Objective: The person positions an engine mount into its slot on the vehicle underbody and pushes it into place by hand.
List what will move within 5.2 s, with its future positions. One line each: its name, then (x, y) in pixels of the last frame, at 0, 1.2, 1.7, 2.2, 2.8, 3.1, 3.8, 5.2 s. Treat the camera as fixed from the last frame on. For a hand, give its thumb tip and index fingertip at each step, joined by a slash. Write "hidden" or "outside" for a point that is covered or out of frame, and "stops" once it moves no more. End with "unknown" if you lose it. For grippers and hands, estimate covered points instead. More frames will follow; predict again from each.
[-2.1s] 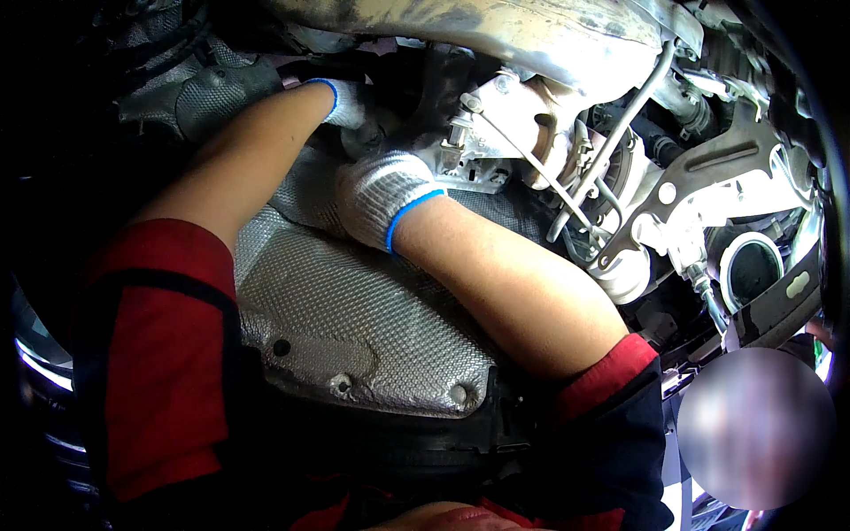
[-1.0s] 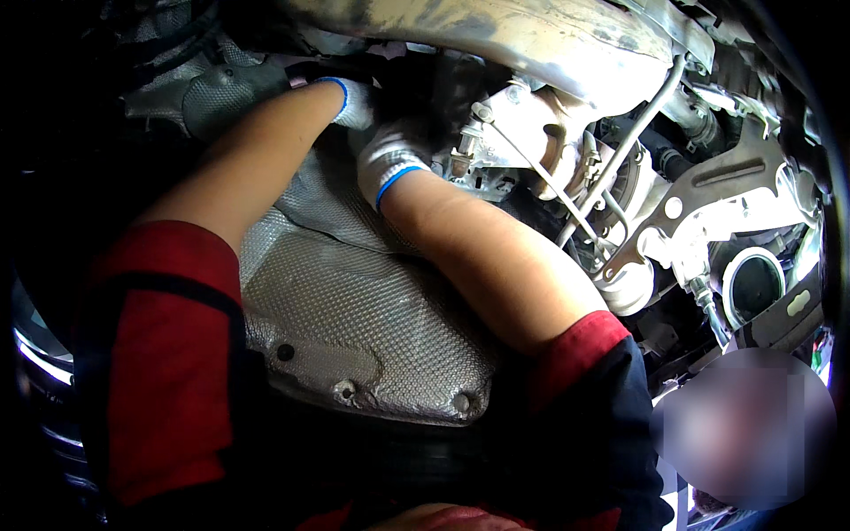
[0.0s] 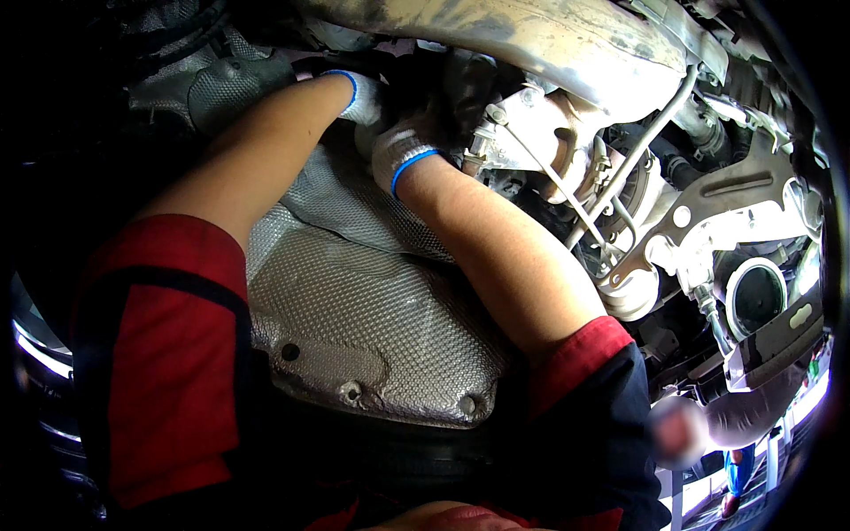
right hand: (370, 157)/(384, 123) (378, 151)/(387, 126) (390, 146)/(401, 121) (377, 155)/(388, 131) (389, 159)/(394, 140) (395, 181)/(388, 158) (371, 153)/(388, 129) (363, 177)/(369, 171)

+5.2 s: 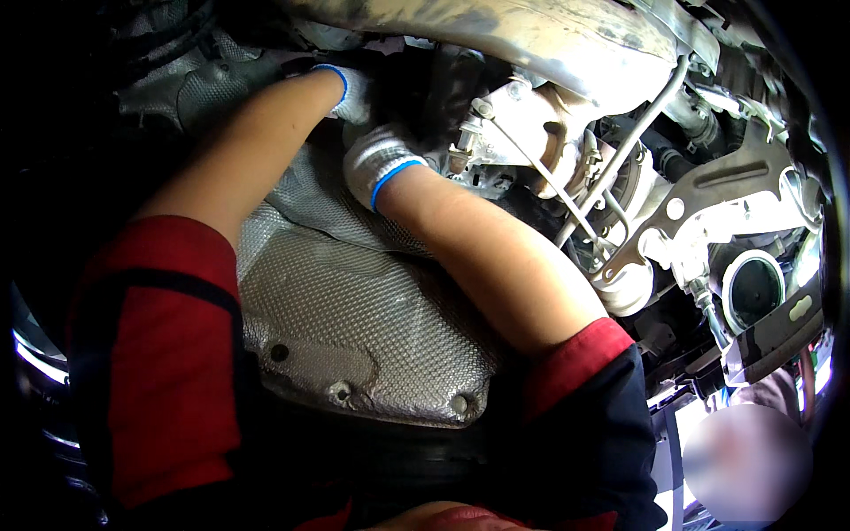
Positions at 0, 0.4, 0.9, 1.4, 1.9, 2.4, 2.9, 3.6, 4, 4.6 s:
round-ended metal engine mount: (359, 130) (352, 132) (354, 134) (359, 130) (354, 131) (358, 138) (359, 139) (346, 147) (356, 136) (350, 130)
left hand: (359, 115)/(369, 106) (360, 115)/(366, 108) (357, 117)/(361, 113) (371, 113)/(371, 106) (392, 93)/(396, 88) (403, 96)/(405, 91) (446, 92)/(461, 87) (450, 90)/(466, 74) (433, 93)/(446, 85) (357, 112)/(361, 106)
right hand: (363, 173)/(369, 166) (364, 174)/(371, 168) (364, 162)/(366, 147) (363, 163)/(370, 159) (364, 142)/(377, 125) (389, 129)/(403, 113) (391, 123)/(413, 107) (392, 133)/(403, 117) (383, 132)/(398, 115) (358, 165)/(366, 159)

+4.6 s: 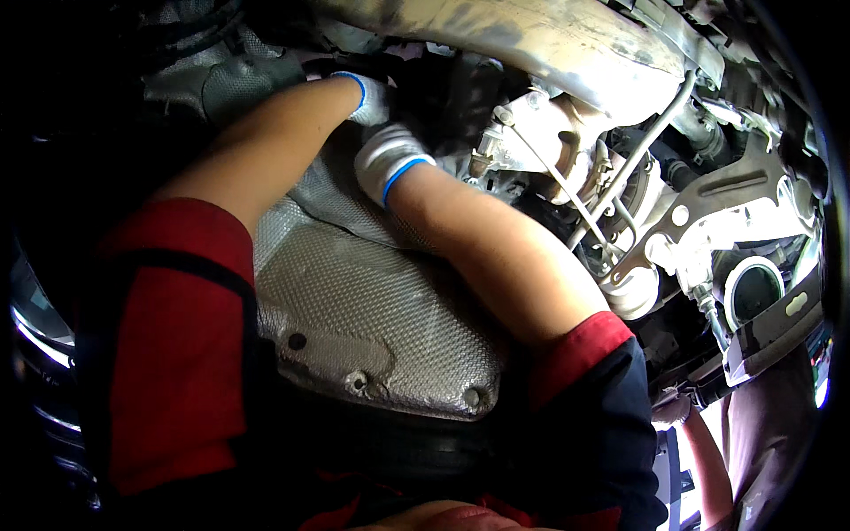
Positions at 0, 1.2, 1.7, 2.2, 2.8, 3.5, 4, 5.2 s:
round-ended metal engine mount: (371, 131) (379, 135) (378, 133) (371, 121) (362, 110) (345, 115) (357, 111) (356, 114)
left hand: (378, 115)/(382, 109) (378, 124)/(394, 111) (371, 136)/(390, 112) (364, 128)/(368, 95) (347, 114)/(395, 60) (337, 118)/(363, 67) (348, 116)/(374, 63) (350, 122)/(369, 73)
right hand: (378, 166)/(386, 161) (355, 163)/(374, 130) (360, 162)/(391, 135) (378, 164)/(399, 151) (396, 129)/(415, 113) (380, 150)/(399, 137) (397, 164)/(401, 146) (405, 146)/(405, 134)

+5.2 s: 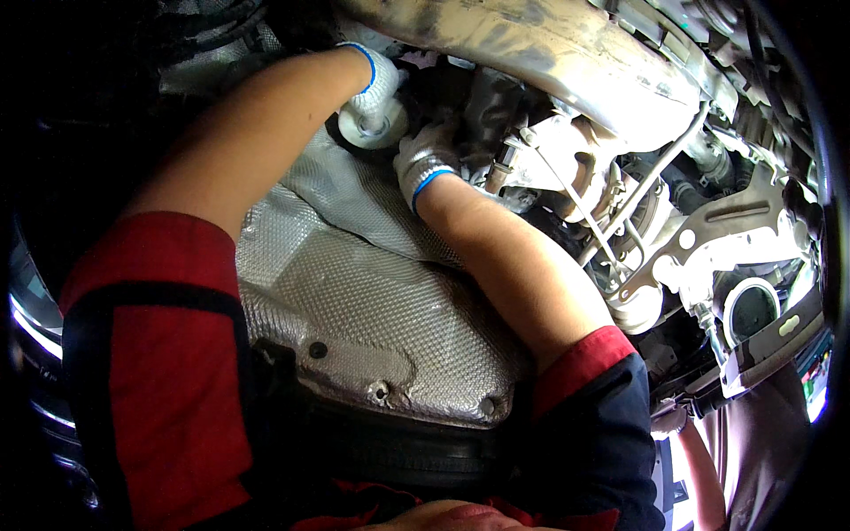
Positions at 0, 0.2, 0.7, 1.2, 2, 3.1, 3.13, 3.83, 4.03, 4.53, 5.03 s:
round-ended metal engine mount: (372, 121) (371, 129) (383, 141) (385, 137) (388, 134) (395, 130) (398, 131) (391, 127) (389, 128) (383, 100) (393, 127)
left hand: (367, 129)/(386, 80) (374, 130)/(385, 80) (388, 129)/(380, 122) (396, 128)/(393, 117) (392, 123)/(401, 113) (402, 119)/(398, 110) (407, 119)/(406, 111) (395, 113)/(403, 103) (392, 113)/(400, 102) (385, 91)/(431, 68) (380, 115)/(400, 101)
right hand: (416, 155)/(417, 142) (411, 157)/(410, 146) (396, 170)/(394, 154) (401, 190)/(405, 173) (395, 195)/(397, 192) (399, 194)/(403, 184) (397, 190)/(398, 178) (402, 179)/(407, 169) (398, 178)/(404, 169) (397, 185)/(402, 172) (400, 185)/(404, 177)

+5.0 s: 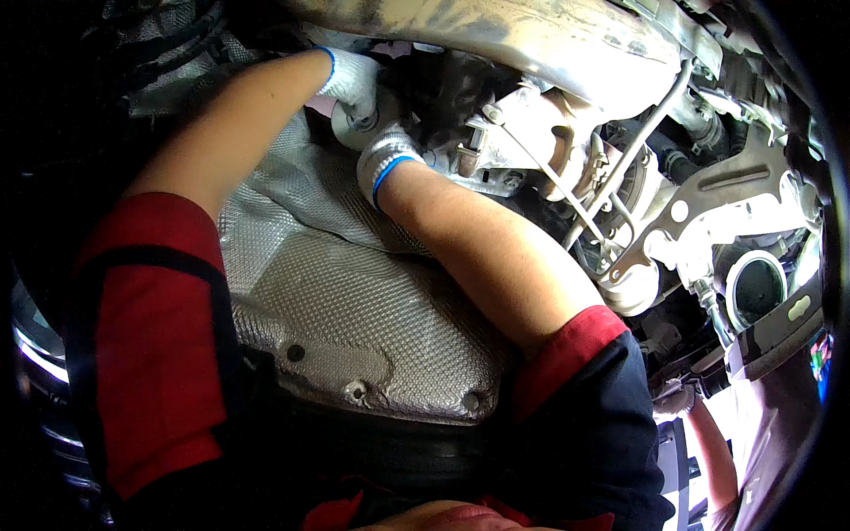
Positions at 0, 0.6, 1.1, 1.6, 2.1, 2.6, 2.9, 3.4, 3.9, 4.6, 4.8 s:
round-ended metal engine mount: (363, 119) (357, 136) (356, 139) (374, 135) (372, 133) (363, 128) (363, 124) (363, 132) (363, 124) (357, 115) (351, 111)
left hand: (348, 109)/(368, 92) (344, 119)/(341, 113) (361, 119)/(365, 113) (373, 136)/(401, 111) (375, 137)/(410, 108) (385, 130)/(387, 115) (379, 124)/(382, 108) (368, 139)/(405, 105) (398, 106)/(414, 76) (381, 73)/(383, 67) (382, 70)/(380, 64)
right hand: (375, 177)/(380, 168) (373, 180)/(376, 170) (380, 180)/(381, 169) (375, 223)/(384, 212) (574, 419)/(598, 387) (578, 434)/(601, 391) stops

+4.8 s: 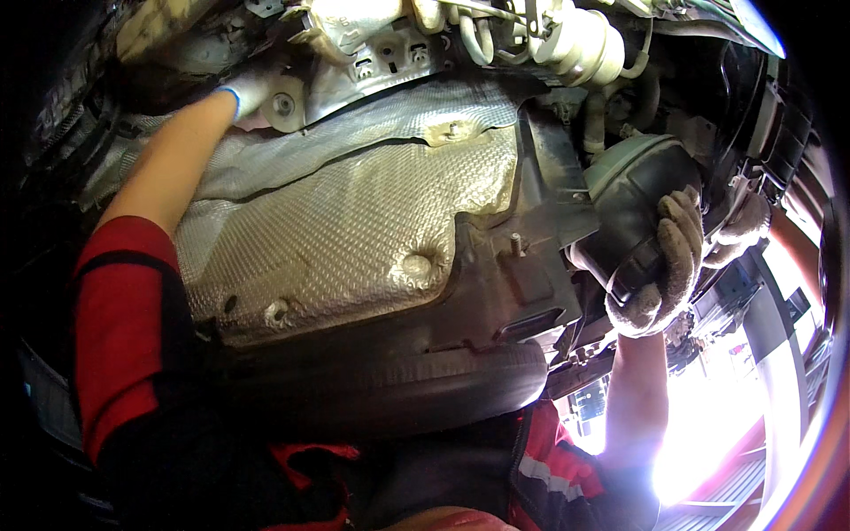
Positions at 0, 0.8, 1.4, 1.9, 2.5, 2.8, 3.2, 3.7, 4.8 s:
round-ended metal engine mount: (283, 104) (294, 104) (292, 100) (295, 100) (294, 102) (301, 100) stops
left hand: (284, 55)/(283, 54) (322, 49)/(308, 41) (316, 33)/(323, 35) (316, 37)/(324, 33) (291, 65)/(301, 72) (306, 58)/(314, 68) (311, 67)/(310, 58) (329, 50)/(334, 38) (323, 53)/(328, 43)

